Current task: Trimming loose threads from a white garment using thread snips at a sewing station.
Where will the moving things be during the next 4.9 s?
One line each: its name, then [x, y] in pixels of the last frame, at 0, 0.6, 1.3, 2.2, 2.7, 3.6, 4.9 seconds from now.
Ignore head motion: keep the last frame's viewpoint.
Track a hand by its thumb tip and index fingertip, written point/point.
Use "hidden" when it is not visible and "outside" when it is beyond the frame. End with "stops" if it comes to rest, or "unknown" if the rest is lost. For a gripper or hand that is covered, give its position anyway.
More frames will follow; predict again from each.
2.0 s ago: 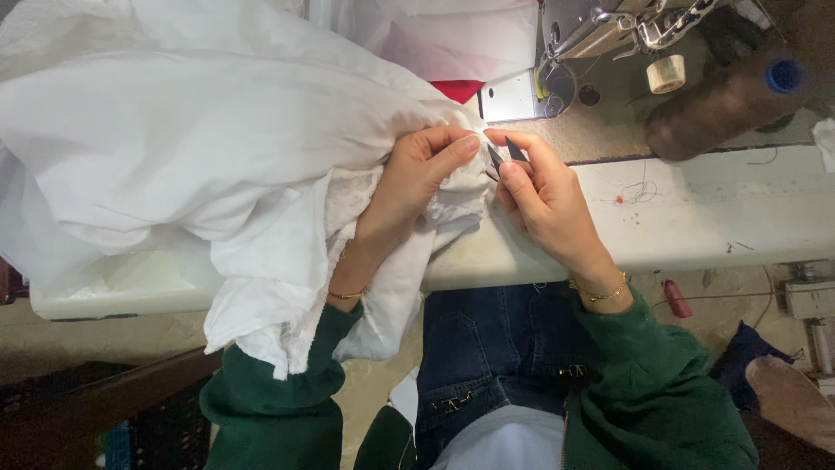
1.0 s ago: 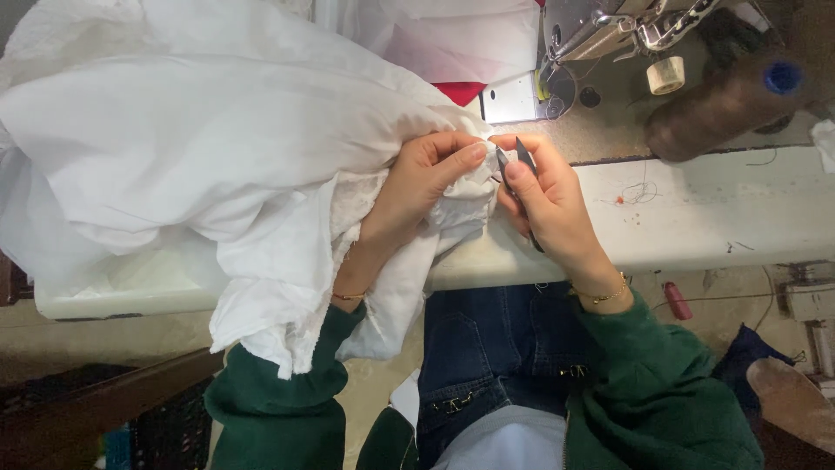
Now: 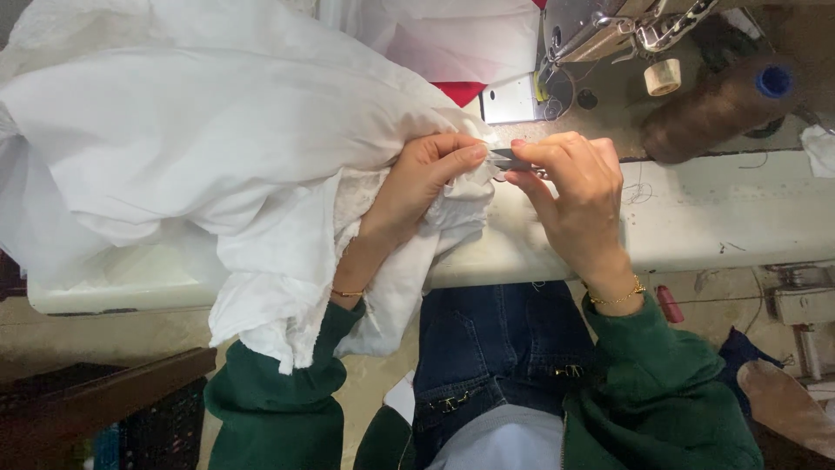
metal thread snips: [532, 162] [525, 157] [560, 165] [539, 185] [533, 189] [542, 189] [514, 206]
left hand: [481, 147]/[486, 146] [481, 148]/[486, 149] [484, 145]/[488, 148] [499, 158]/[499, 155] [503, 158]/[496, 154] [494, 164]/[487, 168] [486, 152]/[474, 164]
right hand: [503, 174]/[513, 151] [501, 165]/[508, 150] [530, 158]/[535, 136] [502, 165]/[514, 188] [502, 170]/[502, 180] [509, 146]/[513, 149] [502, 179]/[497, 134]

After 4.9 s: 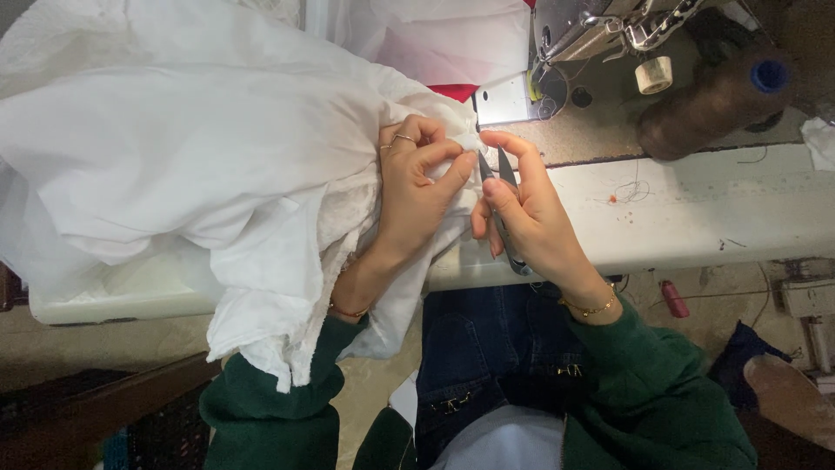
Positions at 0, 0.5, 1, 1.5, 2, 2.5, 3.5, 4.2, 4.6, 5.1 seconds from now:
metal thread snips: [504, 209] [503, 209] [500, 212] [499, 213] [503, 204] [520, 168] [536, 191] [522, 206] [506, 213] [501, 219]
right hand: [491, 183]/[485, 137] [489, 182]/[486, 136] [489, 181]/[487, 135] [488, 181]/[485, 136] [496, 171]/[484, 138] [488, 154]/[497, 161] [510, 181]/[514, 171] [515, 175]/[499, 136] [498, 184]/[480, 150] [493, 185]/[482, 140]

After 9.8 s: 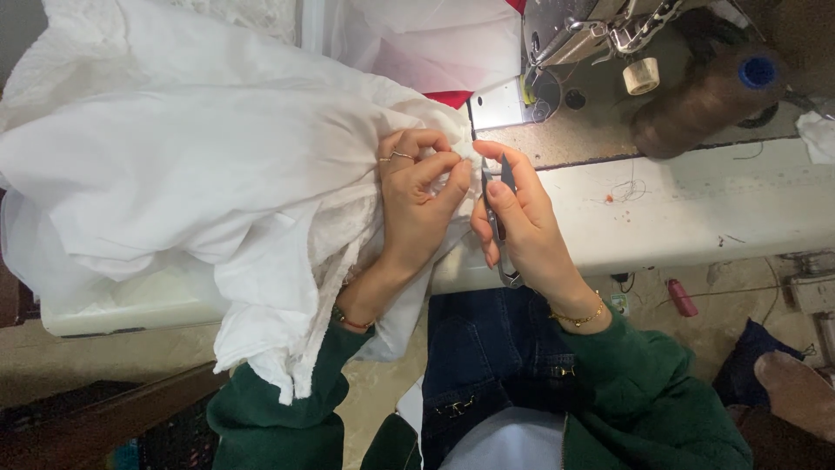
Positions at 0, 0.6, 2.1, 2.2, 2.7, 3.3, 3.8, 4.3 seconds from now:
metal thread snips: [501, 218] [511, 206] [528, 174] [527, 174] [521, 183] [521, 176] [513, 165] [508, 192]
left hand: [468, 163]/[462, 174] [480, 169]/[459, 137] [476, 161]/[475, 151] [477, 164]/[473, 163] stops
right hand: [495, 181]/[480, 146] [500, 176]/[495, 137] [491, 160]/[488, 166] [488, 162]/[488, 167] [487, 170]/[469, 166] [483, 165]/[481, 154] [486, 157]/[480, 172] [496, 193]/[482, 157]

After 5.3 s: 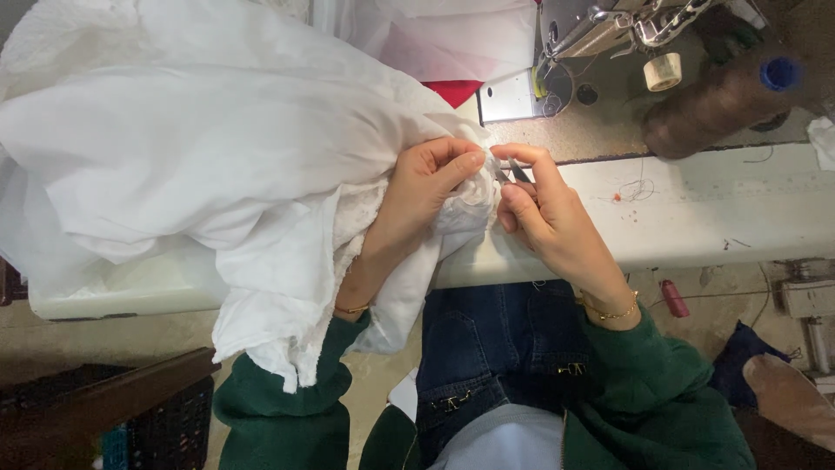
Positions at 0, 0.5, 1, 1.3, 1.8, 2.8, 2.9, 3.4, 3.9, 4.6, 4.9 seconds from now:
metal thread snips: [522, 187] [521, 186] [518, 188] [515, 190] [513, 186] [521, 190] [521, 190] [520, 190] [522, 180] [542, 170] [540, 182]
right hand: [508, 189]/[494, 158] [506, 188]/[493, 159] [505, 187]/[491, 162] [504, 185]/[487, 163] [501, 185]/[493, 148] [511, 186]/[495, 155] [510, 188]/[494, 156] [510, 187]/[493, 158] [511, 182]/[496, 161] [497, 165]/[504, 172] [502, 172]/[502, 179]

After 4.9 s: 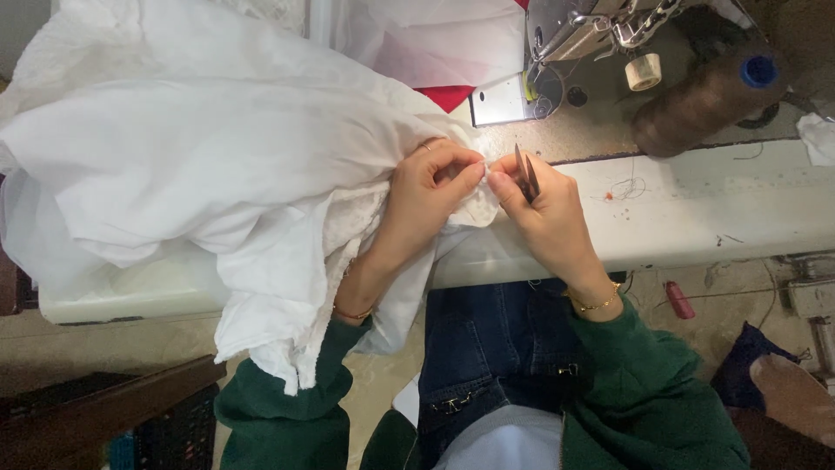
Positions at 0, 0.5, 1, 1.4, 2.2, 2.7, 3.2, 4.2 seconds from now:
metal thread snips: [528, 181] [533, 161] [535, 173] [520, 179] [533, 176] [525, 182] [508, 199] [505, 217]
left hand: [485, 166]/[486, 161] [487, 168]/[486, 167] [487, 167]/[485, 164] [484, 165]/[481, 164] [485, 178]/[474, 170] [475, 181]/[478, 183] [482, 159]/[470, 169] [476, 163]/[469, 164]
right hand: [491, 172]/[491, 179] [511, 150]/[514, 160] [502, 162]/[509, 168] [494, 165]/[496, 181] [498, 160]/[497, 159] [496, 162]/[498, 162] [492, 165]/[490, 180] [495, 188]/[486, 137]

